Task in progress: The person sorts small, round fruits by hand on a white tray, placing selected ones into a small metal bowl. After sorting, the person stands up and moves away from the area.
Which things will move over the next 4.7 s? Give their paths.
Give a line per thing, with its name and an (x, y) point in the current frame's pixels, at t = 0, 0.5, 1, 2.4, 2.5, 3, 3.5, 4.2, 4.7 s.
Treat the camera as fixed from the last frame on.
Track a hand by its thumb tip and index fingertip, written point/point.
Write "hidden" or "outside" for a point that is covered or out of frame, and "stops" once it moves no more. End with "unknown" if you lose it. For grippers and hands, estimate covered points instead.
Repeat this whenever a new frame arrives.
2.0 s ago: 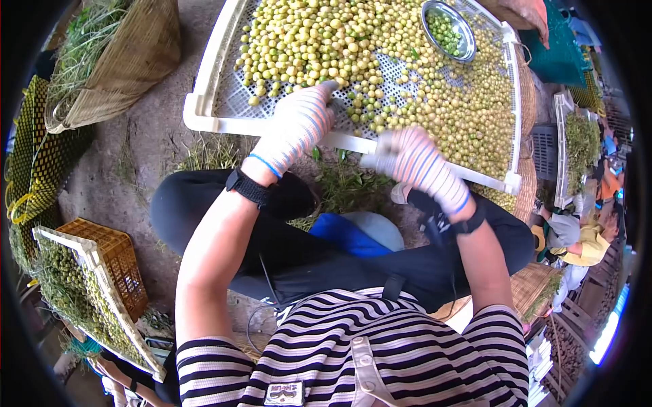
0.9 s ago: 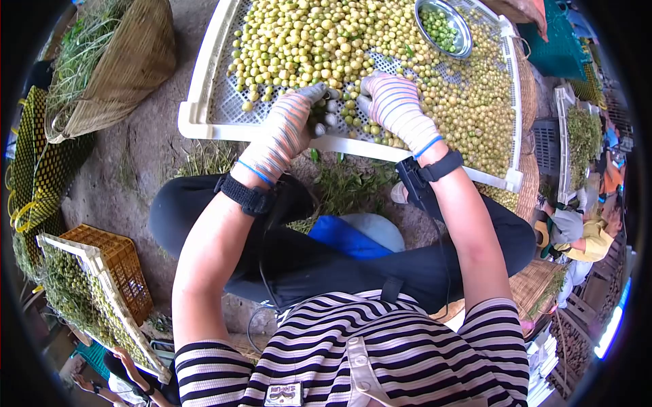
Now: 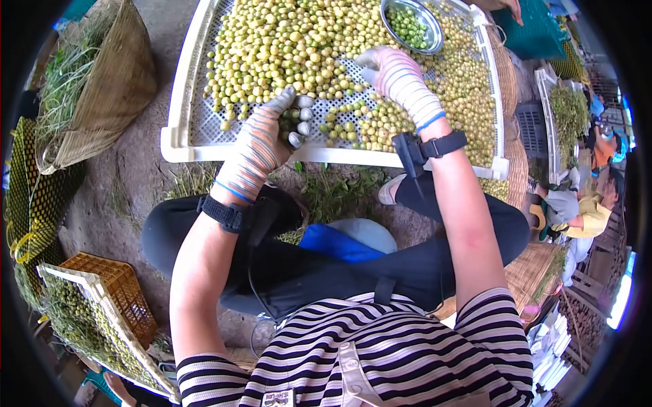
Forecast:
handful of small green fruits: (289, 120) (285, 118) (277, 116) (265, 118) (257, 116) (242, 116) (218, 123) (175, 120) (171, 119)
left hand: (287, 89)/(304, 104) (284, 88)/(298, 99) (276, 86)/(291, 96) (254, 89)/(273, 101) (248, 89)/(264, 98) (229, 91)/(246, 96) (203, 101)/(220, 102) (157, 98)/(174, 94) (153, 98)/(170, 93)
right hand: (358, 73)/(355, 63) (381, 69)/(385, 67) (381, 70)/(383, 71) (292, 102)/(289, 93) (295, 91)/(292, 83) (260, 95)/(257, 90) (243, 103)/(250, 95) (311, 118)/(296, 113) (267, 99)/(258, 93)

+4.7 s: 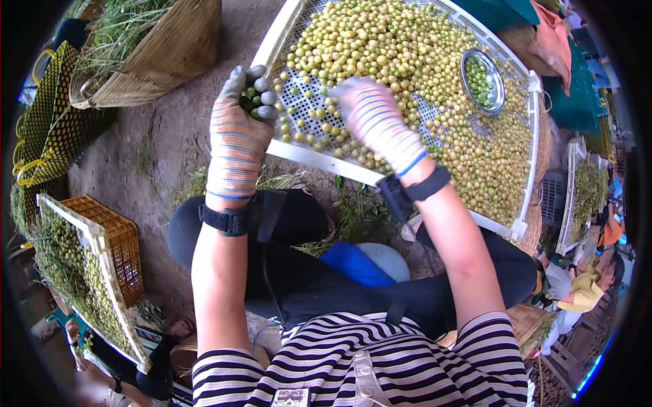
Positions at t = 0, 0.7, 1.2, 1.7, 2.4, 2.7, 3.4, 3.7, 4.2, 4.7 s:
handful of small green fruits: (251, 100) (287, 112) (301, 118) (315, 131) (346, 143) hidden hidden hidden hidden hidden
left hand: (238, 71)/(257, 73) (281, 83)/(295, 90) (293, 89)/(310, 96) (319, 97)/(321, 107) (367, 118)/(369, 132) (349, 112)/(340, 109) (392, 130)/(378, 124) (376, 129)/(367, 111) (375, 111)/(384, 124) (362, 105)/(375, 116)
right hand: (345, 112)/(335, 103) (351, 97)/(350, 94) (330, 82)/(329, 77) (332, 96)/(342, 92) (375, 121)/(373, 121) (411, 166)/(409, 162) (396, 118)/(399, 118) (402, 135)/(401, 130) (429, 105)/(430, 102) (393, 94)/(392, 87)

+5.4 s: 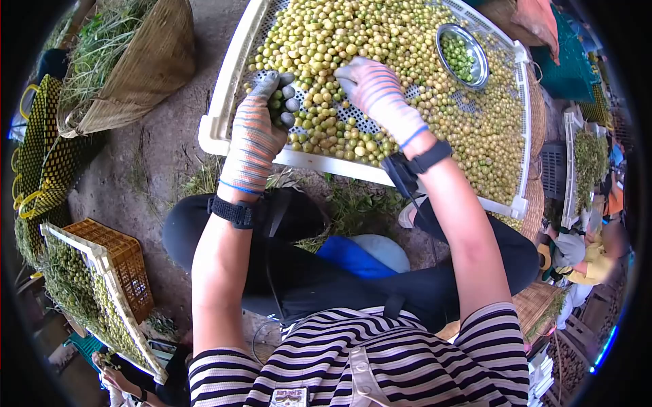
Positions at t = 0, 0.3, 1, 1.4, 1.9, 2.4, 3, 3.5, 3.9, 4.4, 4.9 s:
handful of small green fruits: (276, 104) (256, 101) (243, 102) (241, 102) (270, 110) (287, 120) (298, 125) (302, 129) (306, 131) (308, 135) (300, 134)
left hand: (272, 75)/(288, 80) (250, 72)/(266, 74) (234, 76)/(250, 77) (234, 75)/(249, 77) (265, 80)/(280, 85) (283, 93)/(297, 95) (292, 93)/(308, 103) (299, 93)/(314, 106) (308, 96)/(322, 107) (306, 102)/(322, 113) (297, 102)/(311, 110)
right hand: (342, 85)/(342, 80) (327, 78)/(325, 73) (317, 88)/(322, 83) (326, 97)/(333, 96) (349, 110)/(351, 108) (320, 86)/(329, 81) (313, 64)/(316, 62) (296, 52)/(298, 51) (388, 44)/(377, 39) (304, 60)/(303, 57) (286, 54)/(290, 54)

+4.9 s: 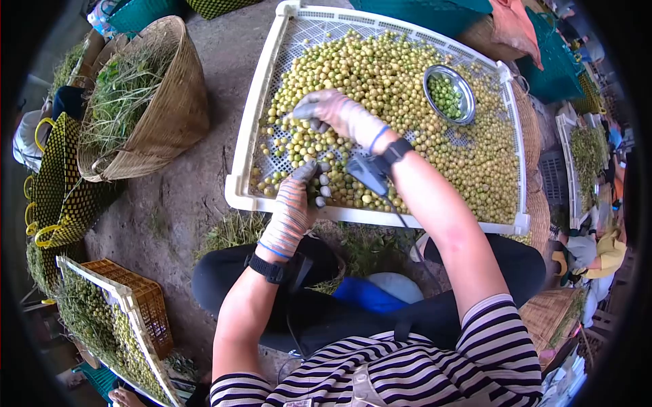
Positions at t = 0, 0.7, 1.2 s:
handful of small green fruits: (313, 189) (329, 188) (325, 177)
left hand: (308, 162)/(320, 168) (333, 165)/(347, 168) (333, 154)/(343, 156)
right hand: (295, 119)/(298, 117) (557, 379)/(559, 374) (528, 364)/(530, 359)

